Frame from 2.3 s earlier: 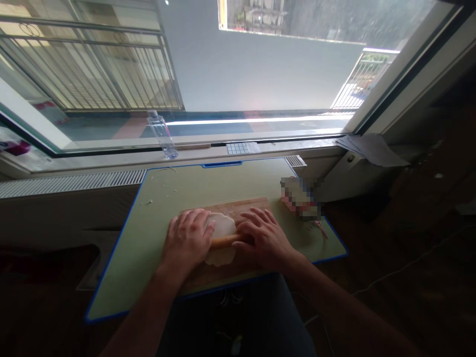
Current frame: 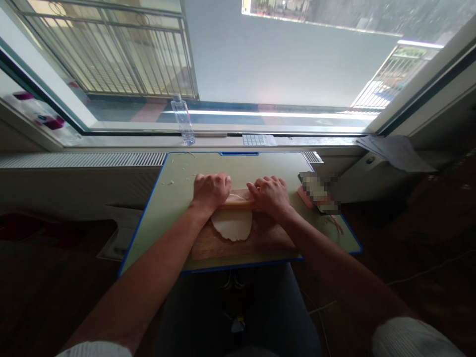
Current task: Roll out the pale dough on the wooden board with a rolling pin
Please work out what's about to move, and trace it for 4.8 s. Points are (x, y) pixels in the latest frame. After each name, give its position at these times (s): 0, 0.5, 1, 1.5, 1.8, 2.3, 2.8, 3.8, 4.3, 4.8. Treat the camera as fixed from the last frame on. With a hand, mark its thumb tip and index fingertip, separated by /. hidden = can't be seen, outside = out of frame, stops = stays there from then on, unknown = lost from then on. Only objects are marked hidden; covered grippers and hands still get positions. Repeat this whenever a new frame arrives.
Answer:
wooden rolling pin: (240, 205) (240, 212) (240, 208) (239, 205) (239, 205) (239, 200) (239, 196) (239, 202) (239, 210) (239, 215)
left hand: (229, 178)/(225, 185) (226, 199)/(223, 193) (226, 192)/(225, 192) (227, 188)/(225, 190) (227, 187)/(225, 191) (227, 182)/(225, 187) (226, 176)/(225, 180) (228, 185)/(227, 180) (230, 196)/(227, 185) (229, 208)/(224, 193)
right hand: (249, 183)/(256, 191) (245, 199)/(251, 195) (244, 193)/(251, 193) (244, 190)/(252, 192) (244, 190)/(252, 192) (243, 183)/(249, 189) (244, 178)/(250, 186) (245, 187)/(247, 183) (245, 198)/(252, 188) (245, 204)/(250, 196)

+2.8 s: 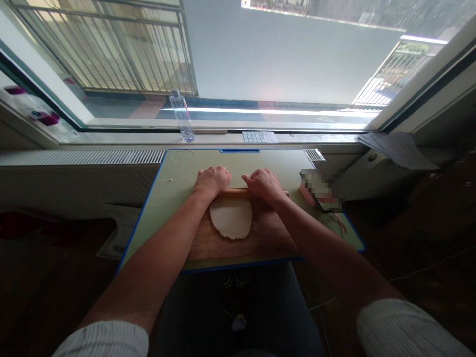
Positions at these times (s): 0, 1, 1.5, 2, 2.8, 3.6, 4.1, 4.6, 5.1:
wooden rolling pin: (239, 193) (240, 199) (240, 208) (240, 213) (241, 210) (238, 202) (238, 202) (238, 203) (241, 205)
left hand: (227, 173)/(225, 177) (228, 182)/(228, 177) (231, 193)/(228, 182) (229, 205)/(224, 190) (232, 200)/(226, 190) (229, 187)/(226, 178) (234, 188)/(232, 183) (228, 184)/(225, 181) (229, 187)/(227, 183)
right hand: (244, 175)/(251, 183) (245, 184)/(248, 181) (246, 196)/(253, 185) (246, 201)/(251, 193) (252, 194)/(257, 193) (241, 186)/(248, 180) (238, 184)/(242, 183) (239, 183)/(246, 178) (241, 185)/(249, 179)

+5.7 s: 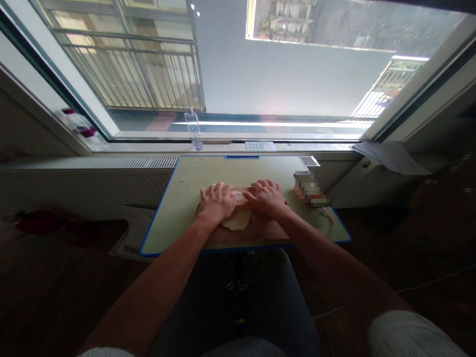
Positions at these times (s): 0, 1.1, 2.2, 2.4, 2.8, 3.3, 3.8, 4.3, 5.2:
left hand: (234, 193)/(232, 187) (231, 183)/(229, 184) (231, 184)/(229, 186) (232, 184)/(229, 186) (232, 187)/(230, 187) (232, 190)/(231, 190) (232, 192)/(232, 189) (231, 184)/(229, 184) (231, 182)/(228, 182)
right hand: (245, 191)/(251, 187) (242, 181)/(249, 180) (241, 184)/(249, 182) (241, 185)/(249, 183) (242, 187)/(250, 184) (243, 190)/(250, 187) (243, 191)/(251, 189) (242, 184)/(250, 181) (241, 181)/(250, 179)

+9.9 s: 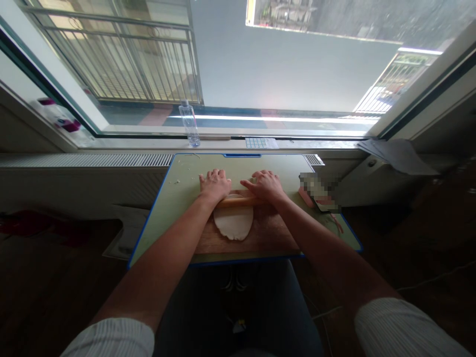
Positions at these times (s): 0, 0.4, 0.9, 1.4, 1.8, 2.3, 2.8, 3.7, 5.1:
wooden rolling pin: (239, 201) (240, 205) (241, 210) (242, 212) (241, 209) (239, 204) (239, 197) (239, 204) (243, 216)
left hand: (228, 179)/(224, 175) (229, 183)/(226, 180) (230, 191)/(228, 187) (230, 195)/(229, 191) (230, 191)/(228, 188) (229, 180)/(226, 179) (227, 174)/(225, 173) (231, 182)/(228, 180) (233, 201)/(229, 191)
right hand: (242, 180)/(252, 178) (243, 184)/(253, 181) (246, 194)/(254, 189) (246, 198)/(255, 191) (246, 194)/(254, 192) (246, 185)/(254, 188) (245, 175)/(253, 172) (245, 185)/(255, 180) (252, 202)/(258, 191)

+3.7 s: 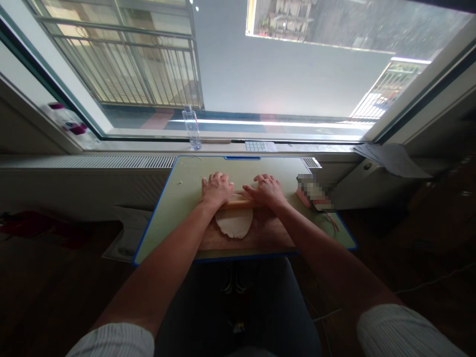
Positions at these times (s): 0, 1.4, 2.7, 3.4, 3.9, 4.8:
wooden rolling pin: (239, 204) (243, 216) (240, 201) (241, 207) (243, 216) (244, 218)
left hand: (232, 183)/(228, 181) (233, 201)/(230, 191) (230, 176)/(227, 176) (233, 188)/(230, 185) (233, 199)/(231, 192) (235, 203)/(232, 193)
right hand: (245, 186)/(254, 181) (252, 202)/(257, 192) (246, 180)/(254, 174) (249, 190)/(256, 182) (254, 201)/(259, 192) (255, 206)/(259, 197)

